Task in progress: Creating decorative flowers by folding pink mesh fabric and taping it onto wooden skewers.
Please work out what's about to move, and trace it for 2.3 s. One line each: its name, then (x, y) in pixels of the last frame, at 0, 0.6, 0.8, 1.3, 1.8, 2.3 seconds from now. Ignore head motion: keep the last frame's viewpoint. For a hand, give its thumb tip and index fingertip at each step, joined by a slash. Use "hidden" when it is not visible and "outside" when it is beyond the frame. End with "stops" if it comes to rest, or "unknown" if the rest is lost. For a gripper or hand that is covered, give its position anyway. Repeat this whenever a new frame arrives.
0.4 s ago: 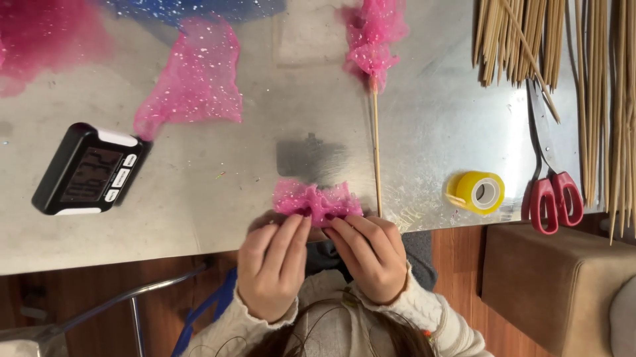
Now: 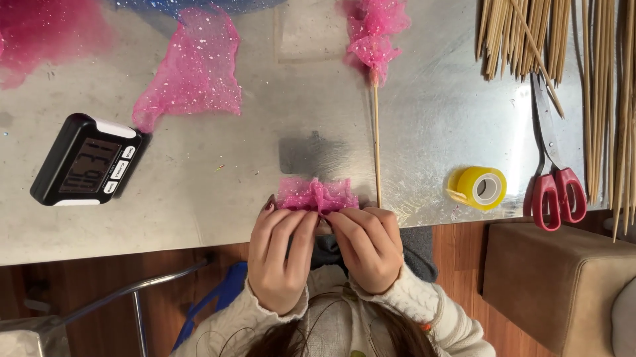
gathered pink mesh fabric piece: (317, 196) (323, 194) (324, 192) (327, 192) (329, 190) (333, 187)
left hand: (314, 213)/(313, 214) (304, 217)/(310, 208) (308, 215)/(315, 210) (302, 223)/(309, 205) (315, 210)/(317, 205) (312, 210)/(317, 206)
right hand: (336, 216)/(331, 213) (335, 211)/(333, 208) (339, 212)/(333, 207) (330, 210)/(332, 205) (332, 212)/(327, 206) (340, 209)/(343, 200)

